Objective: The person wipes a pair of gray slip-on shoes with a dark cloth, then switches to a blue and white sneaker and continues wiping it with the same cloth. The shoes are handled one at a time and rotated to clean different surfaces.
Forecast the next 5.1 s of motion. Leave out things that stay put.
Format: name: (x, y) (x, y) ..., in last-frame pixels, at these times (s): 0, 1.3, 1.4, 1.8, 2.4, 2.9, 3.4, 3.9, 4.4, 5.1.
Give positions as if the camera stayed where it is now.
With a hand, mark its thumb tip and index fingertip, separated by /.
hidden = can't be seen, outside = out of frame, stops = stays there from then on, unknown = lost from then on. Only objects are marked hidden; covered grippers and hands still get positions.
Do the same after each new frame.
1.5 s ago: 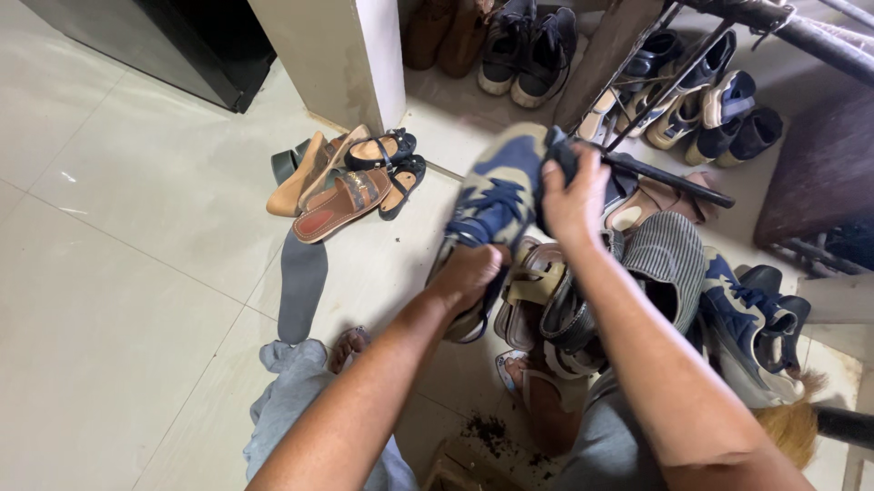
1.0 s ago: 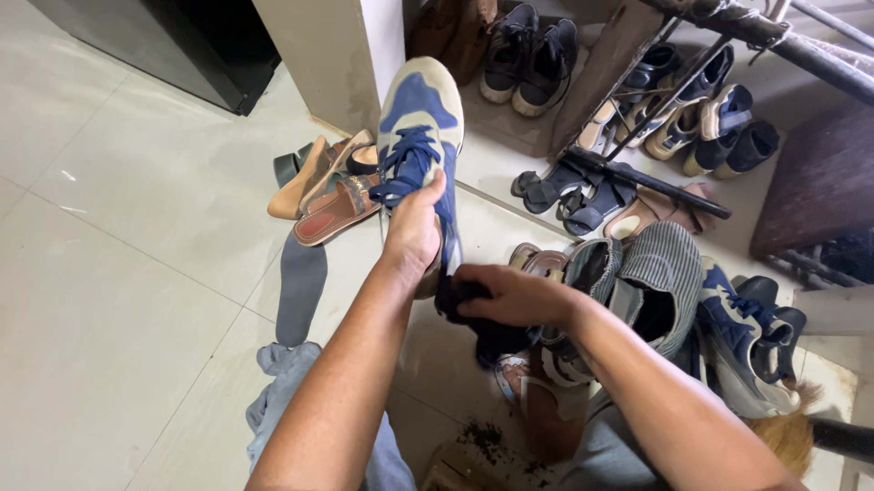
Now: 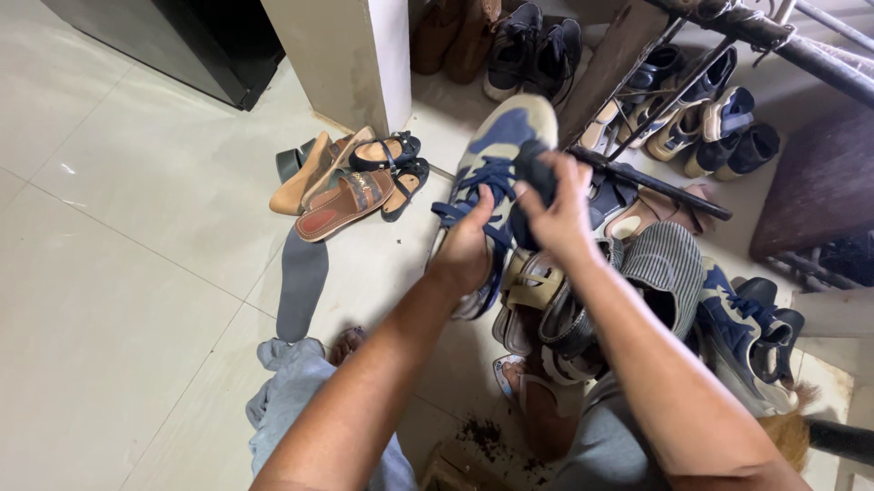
blue and white sneaker: (492, 184) (476, 167) (482, 174) (430, 154) (494, 211) (495, 222) (479, 198) (489, 254) (512, 214) (466, 217)
dark cloth: (533, 184) (520, 188) (505, 201) (504, 262) (595, 163) (600, 164) (598, 206) (510, 210) (547, 201) (508, 201)
left hand: (475, 186)/(509, 180) (460, 183)/(484, 173) (463, 180)/(487, 174) (433, 172)/(443, 160) (493, 246)/(512, 212) (492, 253)/(513, 234) (469, 234)/(486, 220) (516, 306)/(521, 299) (531, 244)/(524, 201) (463, 201)/(481, 204)
right hand: (520, 186)/(539, 157) (522, 180)/(533, 158) (491, 209)/(504, 179) (495, 271)/(486, 238) (591, 179)/(591, 157) (607, 185)/(601, 149) (608, 203)/(598, 173) (485, 251)/(505, 184) (530, 216)/(546, 179) (497, 199)/(507, 165)

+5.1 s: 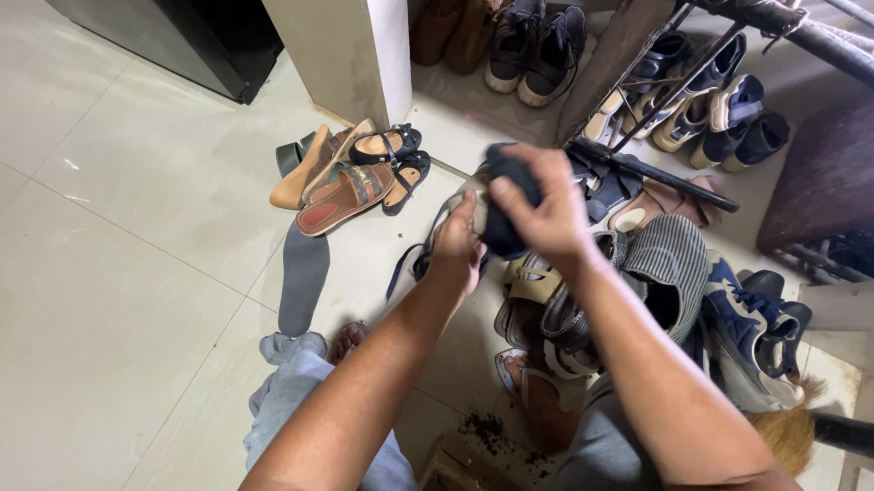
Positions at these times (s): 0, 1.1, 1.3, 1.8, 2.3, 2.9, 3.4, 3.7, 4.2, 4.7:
blue and white sneaker: (467, 211) (451, 176) (465, 199) (469, 221) (458, 252) (469, 258) (477, 253) (474, 262) (483, 213) (466, 174)
dark cloth: (508, 195) (516, 207) (500, 172) (563, 179) (490, 232) (489, 220) (542, 246) (539, 258) (548, 237) (565, 209)
left hand: (464, 195)/(482, 198) (405, 159)/(423, 158) (448, 172)/(469, 166) (446, 156)/(451, 190) (449, 167)/(451, 212) (463, 166)/(476, 204) (471, 172)/(466, 214) (476, 177)/(474, 223) (418, 164)/(429, 169) (440, 168)/(472, 173)
right hand: (497, 192)/(507, 159) (513, 206)/(518, 192) (500, 201)/(506, 176) (566, 173)/(572, 154) (488, 228)/(496, 215) (495, 229)/(503, 215) (527, 249)/(503, 200) (511, 254)/(498, 229) (525, 224)/(522, 197) (547, 193)/(556, 159)

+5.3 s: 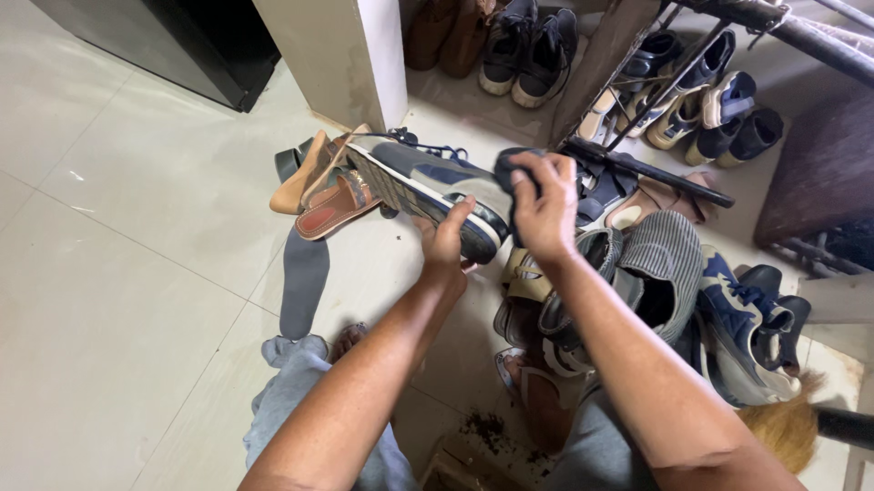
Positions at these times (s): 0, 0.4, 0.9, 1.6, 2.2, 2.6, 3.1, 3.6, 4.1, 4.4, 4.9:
blue and white sneaker: (434, 188) (420, 182) (455, 175) (519, 209) (473, 175) (489, 193) (437, 181) (440, 166) (478, 172) (484, 156) (508, 160)
dark cloth: (516, 175) (473, 201) (560, 156) (539, 155) (508, 208) (509, 178) (470, 203) (521, 180) (535, 171) (597, 150) (601, 169)
left hand: (469, 201)/(431, 197) (447, 190)/(455, 192) (471, 189)/(442, 183) (534, 252)/(485, 212) (494, 213)/(446, 185) (498, 211)/(460, 191) (405, 182)/(448, 173) (397, 173)/(437, 167) (433, 186)/(495, 181) (428, 171)/(501, 172) (462, 181)/(498, 190)
right hand: (521, 178)/(518, 163) (479, 215)/(483, 181) (582, 137)/(597, 120) (546, 163)/(552, 137) (504, 205)/(511, 181) (517, 191)/(522, 162) (481, 234)/(480, 202) (531, 185)/(540, 159) (532, 187)/(541, 161) (596, 145)/(609, 119) (609, 170)/(614, 144)

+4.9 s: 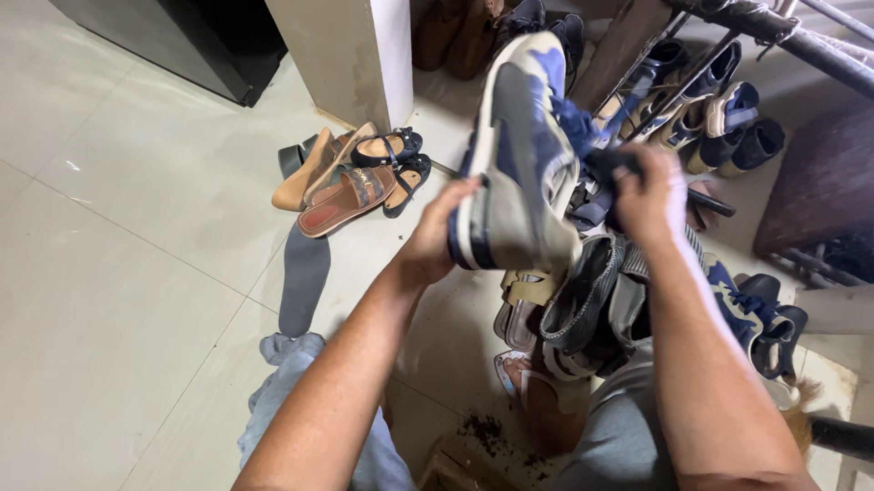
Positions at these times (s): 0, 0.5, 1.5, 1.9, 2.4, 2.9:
blue and white sneaker: (519, 157) (551, 224) (533, 211) (495, 193) (486, 170) (499, 176)
dark cloth: (610, 169) (617, 139) (588, 153) (549, 225) (520, 204) (535, 184)
left hand: (472, 177)/(507, 187) (523, 237)/(520, 200) (509, 246)/(495, 197) (488, 223)/(464, 183) (488, 193)/(453, 173) (508, 209)/(467, 179)
right hand: (619, 170)/(625, 144) (608, 152)/(623, 131) (585, 173)/(591, 145) (554, 211)/(544, 184) (514, 221)/(521, 194) (534, 167)/(556, 136)

